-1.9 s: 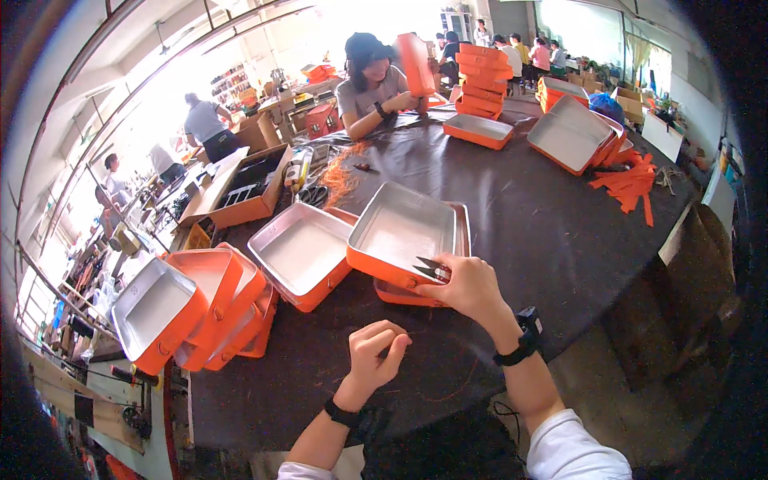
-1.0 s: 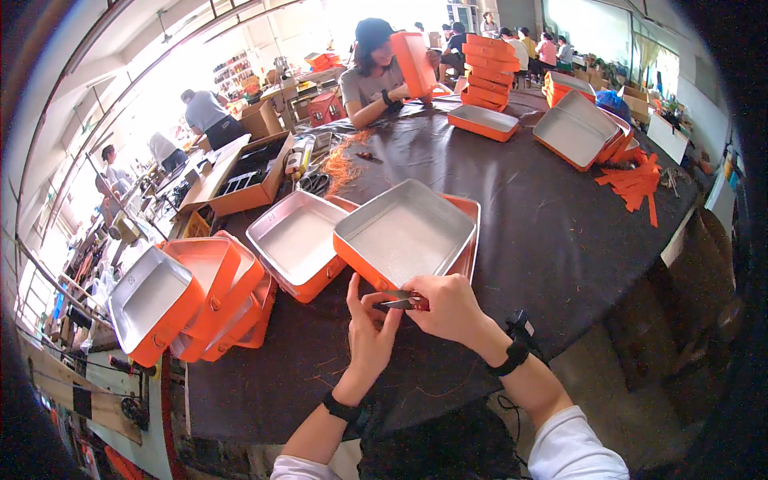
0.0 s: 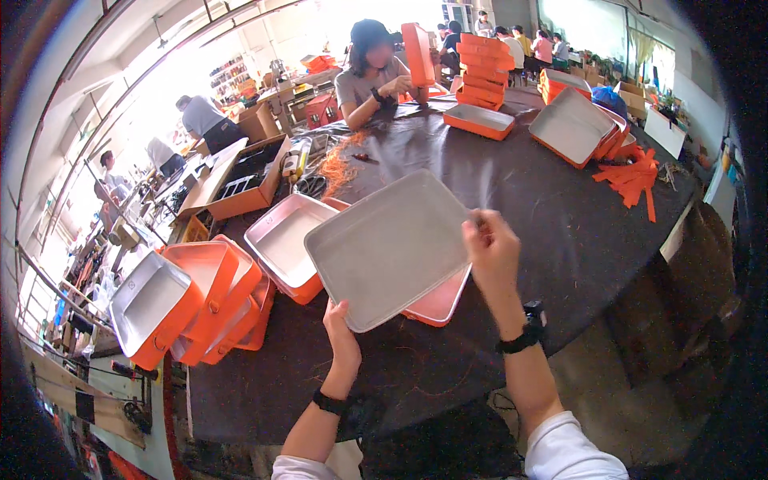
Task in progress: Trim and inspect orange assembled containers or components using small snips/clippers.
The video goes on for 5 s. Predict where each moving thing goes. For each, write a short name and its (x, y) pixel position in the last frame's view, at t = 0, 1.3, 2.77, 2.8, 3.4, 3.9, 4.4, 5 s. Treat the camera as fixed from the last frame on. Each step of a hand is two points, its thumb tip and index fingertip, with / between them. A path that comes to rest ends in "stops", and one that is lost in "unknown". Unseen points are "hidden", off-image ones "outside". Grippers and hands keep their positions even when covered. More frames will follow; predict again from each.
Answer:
orange fabric tray with silver lining: (390, 250) (430, 262) (409, 245) (409, 244) (404, 241) (399, 238) (401, 229) (401, 230)
small red-handled thread snips: (479, 223) (498, 230) (464, 236) (464, 236) (456, 239) (417, 277) (397, 296) (394, 287)
left hand: (344, 298)/(349, 282) (384, 300)/(386, 296) (409, 313)/(415, 312) (409, 313)/(414, 312) (391, 303)/(395, 298) (377, 298)/(378, 294) (364, 292)/(367, 290) (371, 298)/(375, 303)
right hand: (466, 228)/(473, 217) (488, 225)/(492, 226) (449, 240)/(461, 214) (448, 240)/(460, 214) (455, 254)/(450, 221) (423, 284)/(410, 257) (405, 303)/(403, 285) (406, 302)/(405, 288)

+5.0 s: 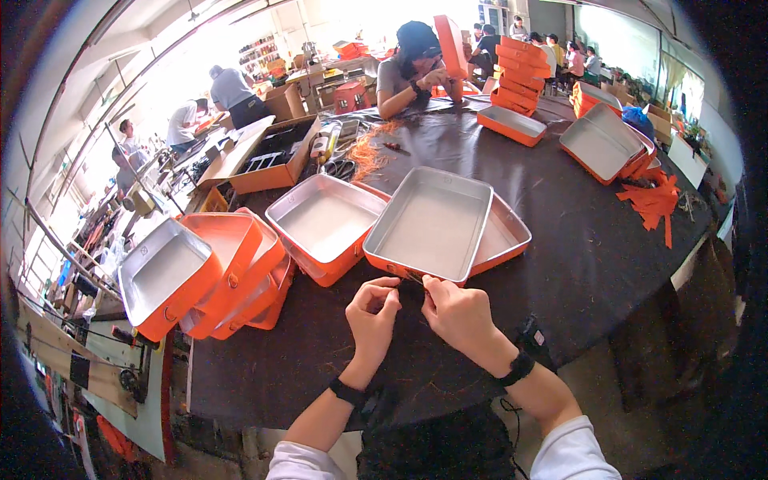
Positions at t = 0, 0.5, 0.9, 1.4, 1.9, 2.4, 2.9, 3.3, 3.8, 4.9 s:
orange fabric tray with silver lining: (430, 224) (430, 226) (428, 226) (430, 227) (433, 212) (382, 206) (328, 222) stops
orange fabric tray with silver lining: (492, 235) (492, 235) (492, 235) (492, 235) (492, 235) (492, 235) (463, 237) (467, 232) (461, 232) (443, 238)
small red-handled thread snips: (418, 281) (419, 283) (420, 281) (448, 274) (462, 261) (446, 289) (442, 282) (460, 266) (447, 286) (438, 302)
left hand: (393, 289)/(396, 294) (392, 289)/(396, 294) (390, 289)/(393, 295) (386, 289)/(397, 292) (386, 283)/(376, 274) (346, 273)/(307, 246) (342, 268)/(328, 265) (368, 282)/(366, 272) (402, 298)/(398, 289) (417, 301)/(416, 294)
right hand: (427, 296)/(429, 282) (426, 301)/(426, 280) (431, 295)/(428, 279) (441, 282)/(454, 270) (457, 266)/(461, 259) (450, 281)/(438, 262) (448, 283)/(441, 254) (462, 275)/(464, 269) (448, 289)/(452, 287) (449, 309)/(448, 293)

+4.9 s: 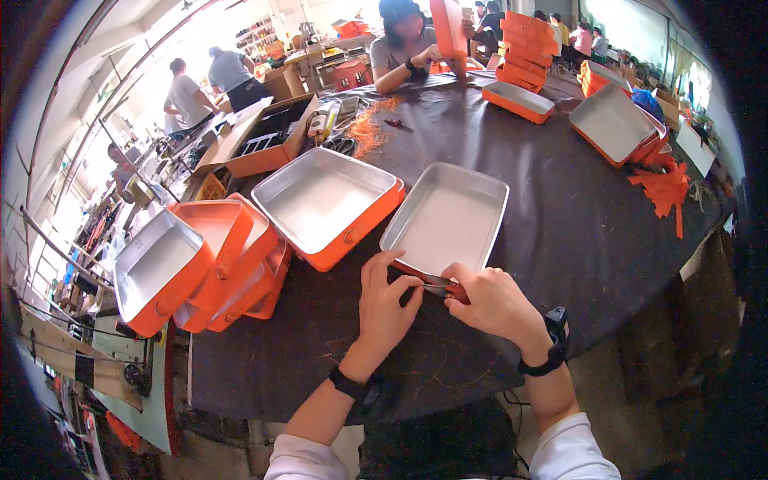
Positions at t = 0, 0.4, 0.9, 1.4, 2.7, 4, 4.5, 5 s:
orange fabric tray with silver lining: (446, 222) (438, 217) (430, 218) stops
small red-handled thread snips: (442, 288) (448, 275) (450, 278) (456, 280) (478, 253) (450, 292) stops
left hand: (419, 287)/(418, 280) (425, 284)/(424, 277) (427, 283)/(425, 278) (429, 283)/(425, 280) (428, 285)/(425, 276) (422, 295)/(428, 288) (420, 295)/(423, 294) (422, 300)/(427, 295)
right hand: (454, 297)/(452, 279) (456, 285)/(451, 265) (460, 291)/(454, 270) (460, 289)/(460, 274) (471, 260)/(479, 246) (458, 296)/(473, 290) stops

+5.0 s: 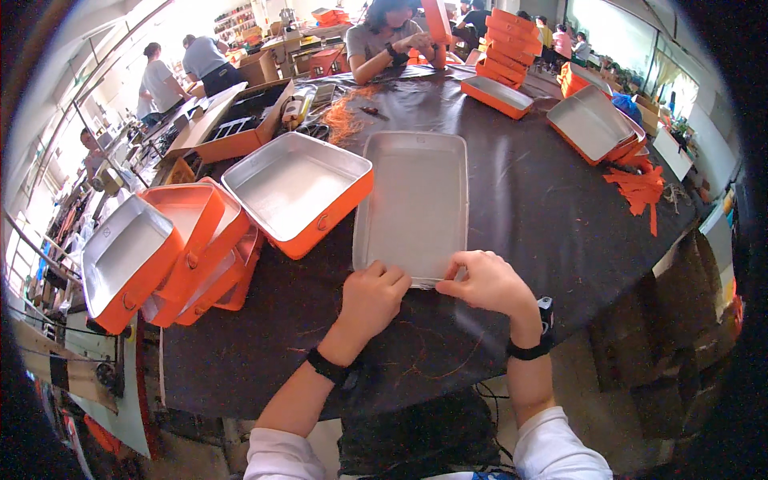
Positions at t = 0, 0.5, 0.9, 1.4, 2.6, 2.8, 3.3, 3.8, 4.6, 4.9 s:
orange fabric tray with silver lining: (412, 209) (412, 210) (413, 209) (411, 210) (414, 208) (412, 208) (413, 211) (413, 211) (415, 217) (436, 179)
small red-handled thread snips: (428, 284) (430, 287) (429, 285) (443, 272) (430, 287) (430, 282) (428, 284) (431, 285) (460, 232) (485, 206)
left hand: (398, 291)/(403, 285) (401, 291)/(406, 285) (400, 289)/(405, 285) (402, 287)/(406, 283) (401, 287)/(402, 287) (400, 287)/(402, 286) (403, 288)/(404, 283) (402, 286)/(403, 284) (405, 287)/(407, 284) (405, 287)/(420, 259)
right hand: (441, 284)/(454, 279) (439, 286)/(452, 284) (438, 286)/(452, 284) (445, 278)/(457, 274) (439, 287)/(452, 282) (439, 284)/(453, 279) (439, 287)/(452, 280) (440, 287)/(452, 283) (462, 251)/(470, 243) (481, 221)/(494, 198)

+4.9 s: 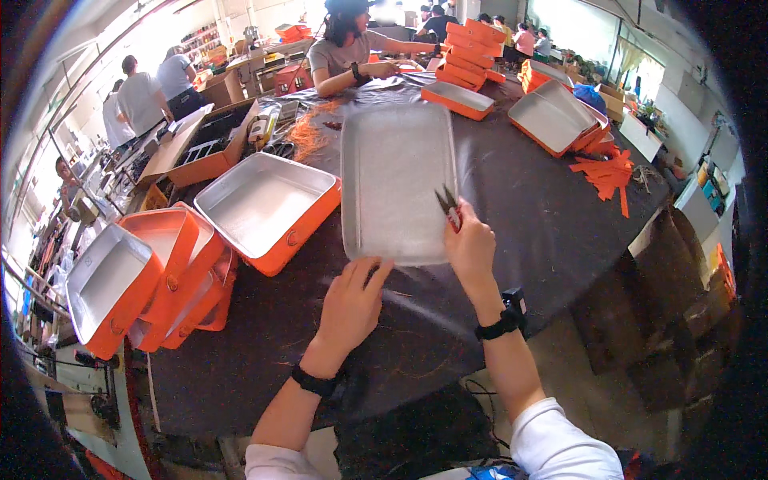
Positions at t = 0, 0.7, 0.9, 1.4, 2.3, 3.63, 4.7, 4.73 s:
orange fabric tray with silver lining: (400, 186) (431, 150) (390, 167) (375, 176) (373, 310) (349, 319) stops
small red-handled thread snips: (450, 208) (482, 209) (470, 214) (460, 217) (448, 218) (405, 247) stops
left hand: (379, 293)/(390, 265) (375, 284)/(338, 240) (374, 282)/(336, 244) (363, 276)/(339, 251) (318, 296)/(325, 259) (295, 283)/(303, 257) stops
right hand: (447, 223)/(458, 199) (473, 210)/(490, 186) (467, 215)/(479, 179) (457, 220)/(463, 179) (440, 225)/(446, 204) (411, 252)/(405, 237) stops

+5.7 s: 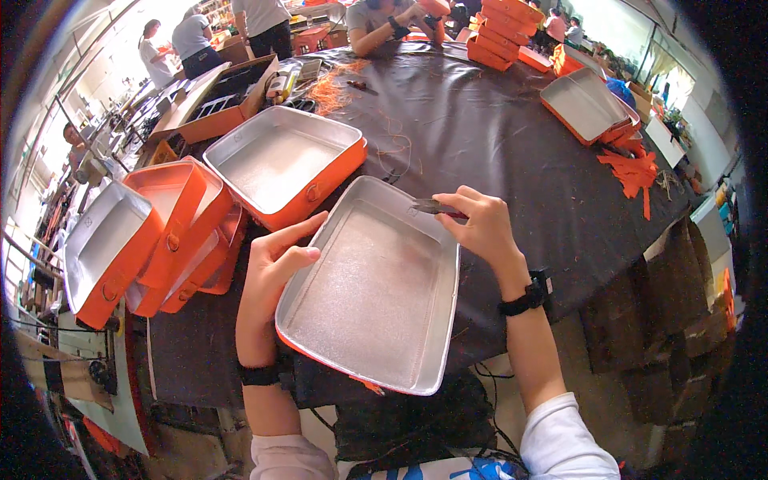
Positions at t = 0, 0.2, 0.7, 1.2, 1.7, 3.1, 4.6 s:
orange fabric tray with silver lining: (371, 286) (370, 286) (399, 270) (434, 190) (395, 223) stops
small red-handled thread snips: (437, 208) (433, 210) (468, 205) (551, 218) (492, 227) (481, 219) (483, 185)
left hand: (317, 253)/(324, 217) (317, 255)/(323, 220) (344, 273)/(345, 221) (342, 239)/(324, 212) (378, 254)/(349, 206) (354, 240)/(331, 215) (361, 245)/(343, 219)
right hand: (440, 214)/(438, 199) (437, 217)/(435, 203) (457, 206)/(462, 196) (539, 184)/(549, 180) (470, 205)/(475, 181) (459, 224)/(486, 213) (454, 203)/(476, 162)

